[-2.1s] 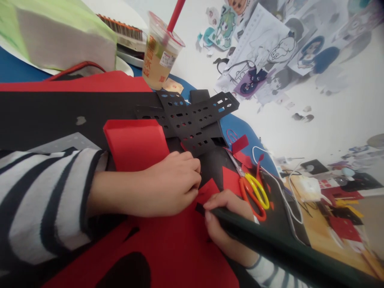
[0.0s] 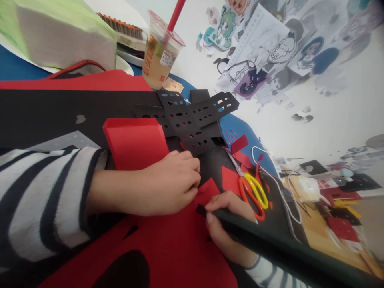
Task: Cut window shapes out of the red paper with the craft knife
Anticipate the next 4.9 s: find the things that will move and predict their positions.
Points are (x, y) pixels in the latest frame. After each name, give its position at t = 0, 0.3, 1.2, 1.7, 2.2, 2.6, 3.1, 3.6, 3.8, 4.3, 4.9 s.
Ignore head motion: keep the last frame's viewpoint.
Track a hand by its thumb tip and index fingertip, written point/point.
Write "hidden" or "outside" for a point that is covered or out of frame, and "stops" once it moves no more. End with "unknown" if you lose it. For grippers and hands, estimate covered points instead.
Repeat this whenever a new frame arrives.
dark green craft knife: (277, 249) (276, 248) (279, 245) (276, 245) (279, 247) (278, 252) (276, 247) (278, 246) (276, 244) (272, 249) (288, 222)
red paper cutout with folded flaps: (168, 228) (168, 228) (168, 227) (168, 228) (168, 228) (167, 228) (168, 228) (168, 228) (168, 228) (168, 229) (171, 221)
right hand: (212, 213)/(208, 213) (212, 211)/(206, 215) (214, 210)/(209, 216) (213, 212)/(209, 216) (215, 212)/(210, 218) (215, 216)/(209, 222) (215, 215)/(208, 221) (216, 215)/(211, 224) (216, 215)/(210, 224) (214, 219)/(207, 226) (229, 181)/(226, 176)

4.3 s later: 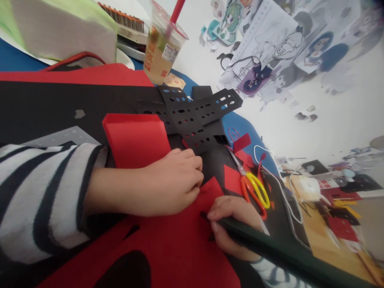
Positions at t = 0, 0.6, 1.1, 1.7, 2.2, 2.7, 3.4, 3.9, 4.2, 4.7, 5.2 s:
dark green craft knife: (278, 252) (294, 224) (276, 181) (314, 229) (281, 222) (285, 227) (273, 246) (274, 242) (274, 244) stops
red paper cutout with folded flaps: (170, 228) (173, 220) (180, 217) (174, 217) (167, 218) (169, 223) (168, 226) stops
left hand: (198, 184)/(189, 196) (199, 181)/(194, 194) (202, 183)/(197, 196) (189, 196)/(209, 186) (195, 196)/(207, 206) stops
right hand: (217, 219)/(210, 226) (233, 180)/(229, 175) (222, 198)/(226, 177) (265, 178)/(246, 167) (218, 212)/(213, 212) (219, 217)/(214, 219) (221, 220)/(215, 225) (222, 221)/(218, 226) (223, 221)/(218, 229) (222, 224)/(216, 230) unknown

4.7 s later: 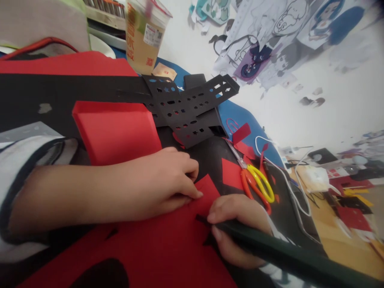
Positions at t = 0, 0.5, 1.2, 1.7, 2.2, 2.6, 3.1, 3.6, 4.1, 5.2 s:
dark green craft knife: (280, 252) (282, 250) (284, 248) (287, 258) (287, 217) (296, 188) (281, 188) (307, 199) (297, 246) (294, 273)
red paper cutout with folded flaps: (158, 230) (158, 230) (158, 229) (158, 229) (175, 227) (172, 222) (173, 223) (162, 220) (144, 235) (141, 233)
left hand: (191, 194)/(200, 205) (191, 193)/(200, 204) (191, 194)/(201, 204) (190, 195)/(204, 200) (181, 194)/(217, 185) (182, 185)/(213, 175) (181, 188)/(221, 176) (191, 196)/(206, 202) (194, 221)/(193, 219) (189, 220)/(202, 230)

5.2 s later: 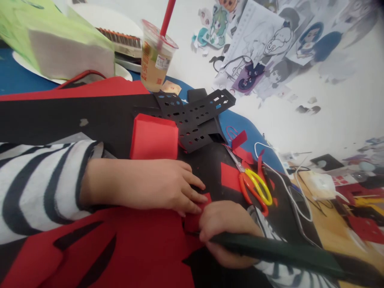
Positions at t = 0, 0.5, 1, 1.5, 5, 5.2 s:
dark green craft knife: (273, 251) (270, 253) (274, 256) (259, 247) (278, 238) (280, 242)
red paper cutout with folded flaps: (151, 222) (152, 222) (153, 217) (155, 214) (156, 240) (155, 239)
left hand: (191, 213)/(201, 223) (190, 211)/(201, 225) (193, 216)/(201, 219) (198, 218)/(208, 221) (194, 222)/(191, 227) unknown
right hand: (208, 238)/(203, 252) (211, 238)/(205, 252) (202, 239)/(198, 248) (192, 236)/(189, 241) (216, 232)/(210, 240) (214, 233)/(209, 242)

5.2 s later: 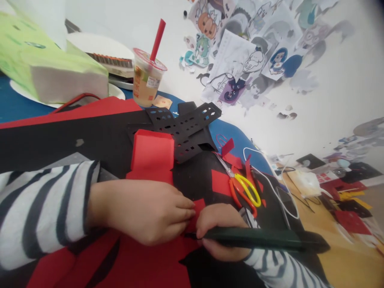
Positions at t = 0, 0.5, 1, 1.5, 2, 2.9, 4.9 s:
dark green craft knife: (259, 238) (265, 247) (262, 243) (264, 244) (262, 242) (262, 245) (261, 231)
right hand: (204, 237)/(200, 246) (202, 241)/(197, 251) (201, 236)/(197, 249) (203, 237)/(198, 250) (202, 236)/(199, 248) (203, 238)/(198, 248) (208, 238)/(205, 236)

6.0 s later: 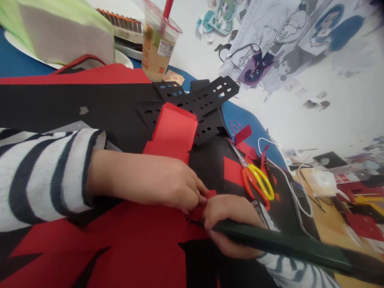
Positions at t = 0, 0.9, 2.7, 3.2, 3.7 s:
dark green craft knife: (281, 244) (279, 254) (287, 182) (288, 179) (280, 182)
red paper cutout with folded flaps: (153, 216) (153, 217) hidden (165, 212) (167, 205)
right hand: (212, 224)/(206, 234) (212, 230)/(205, 241) (242, 174)/(241, 168) (247, 167)/(245, 163) (241, 168)/(238, 162)

